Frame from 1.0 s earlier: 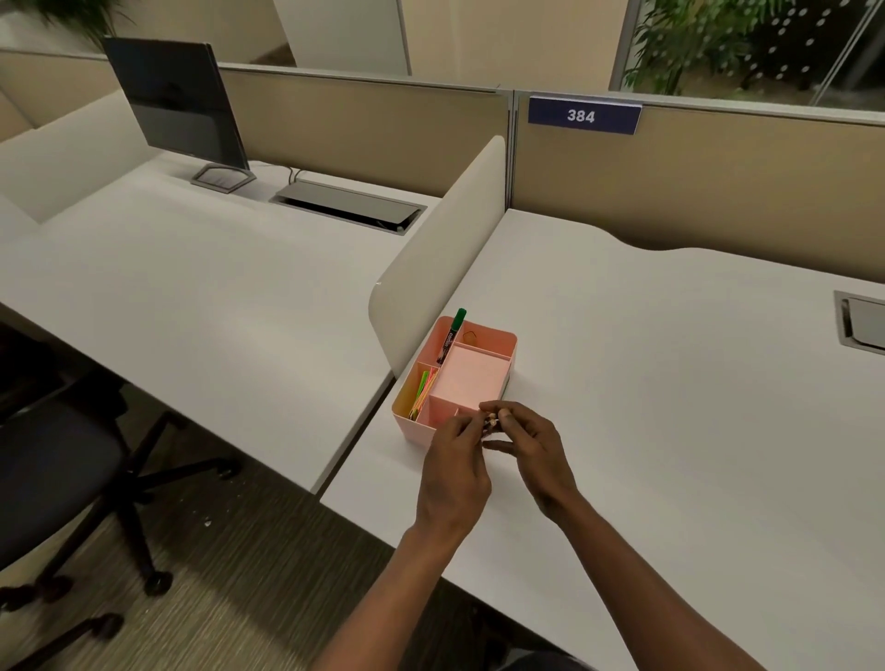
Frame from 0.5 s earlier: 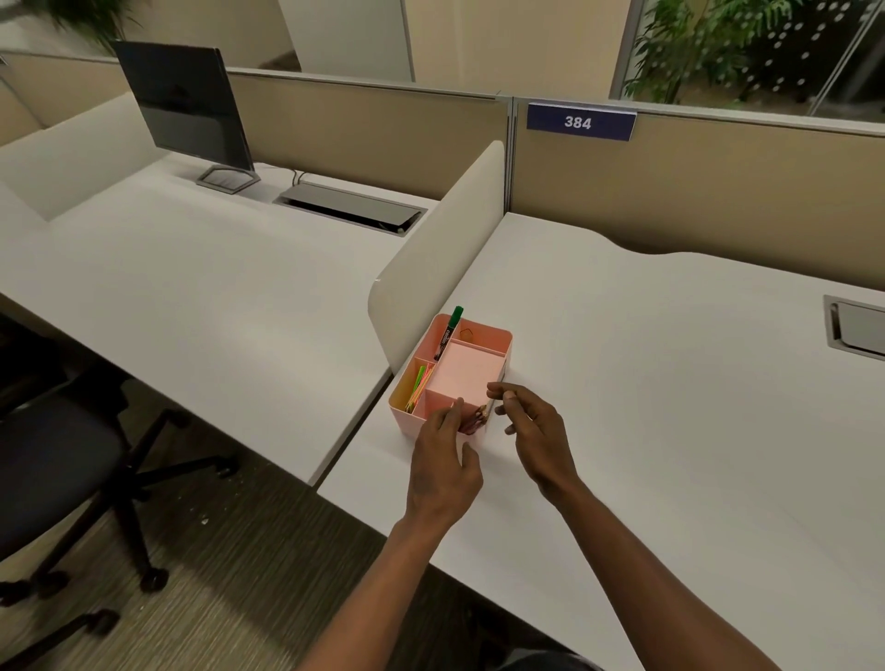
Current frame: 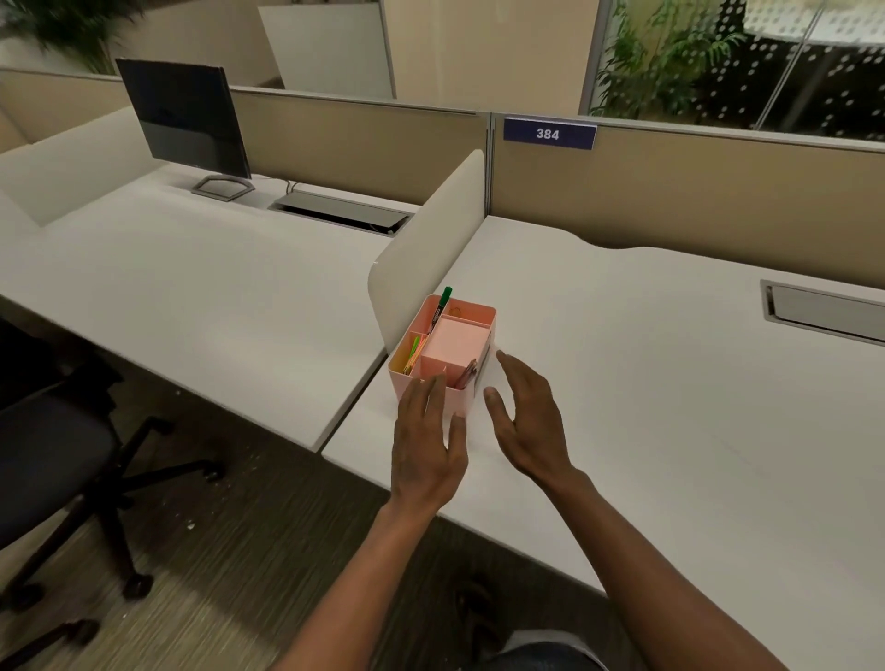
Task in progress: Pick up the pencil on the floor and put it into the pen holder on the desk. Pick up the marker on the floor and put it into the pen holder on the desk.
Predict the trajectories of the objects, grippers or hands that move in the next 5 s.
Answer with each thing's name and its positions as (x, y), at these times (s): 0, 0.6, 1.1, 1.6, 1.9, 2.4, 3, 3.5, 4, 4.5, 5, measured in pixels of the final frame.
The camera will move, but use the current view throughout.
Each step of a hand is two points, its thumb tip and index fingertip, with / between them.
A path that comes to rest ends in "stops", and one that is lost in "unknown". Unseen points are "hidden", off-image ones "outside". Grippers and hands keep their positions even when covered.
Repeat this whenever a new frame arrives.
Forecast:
left hand: (460, 411)/(440, 372) (464, 616)/(419, 545) outside outside outside outside outside outside outside outside outside
right hand: (486, 389)/(500, 355) (519, 616)/(553, 531) outside outside outside outside outside outside outside outside outside

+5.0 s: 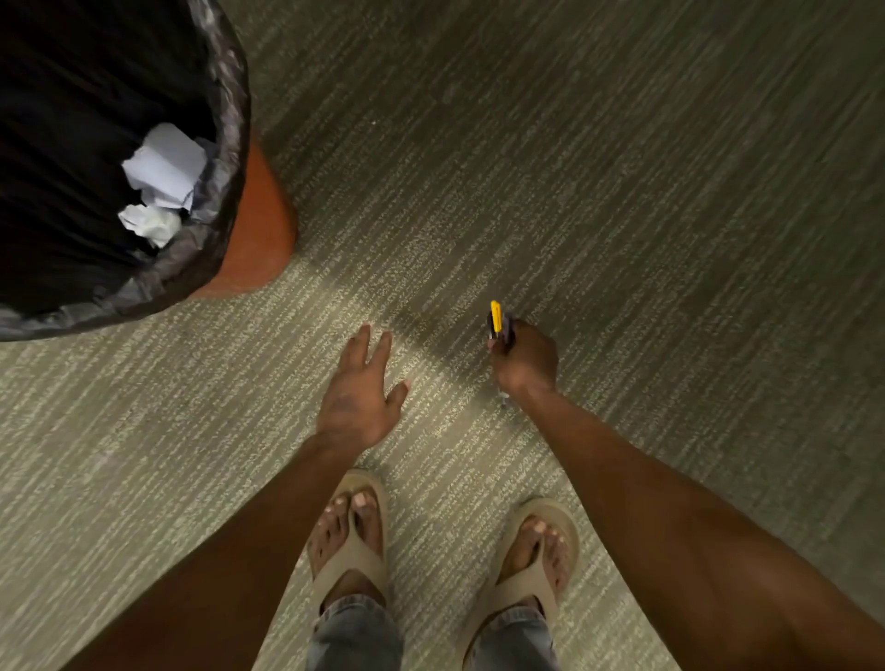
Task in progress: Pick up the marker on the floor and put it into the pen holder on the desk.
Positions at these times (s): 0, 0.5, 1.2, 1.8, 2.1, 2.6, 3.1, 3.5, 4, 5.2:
bunch of yellow, black and grey marker pens: (501, 336) (538, 324) hidden hidden hidden hidden hidden hidden hidden hidden
left hand: (406, 379)/(384, 328) (400, 274)/(481, 284) unknown
right hand: (491, 336)/(494, 338) (542, 297)/(565, 238) unknown

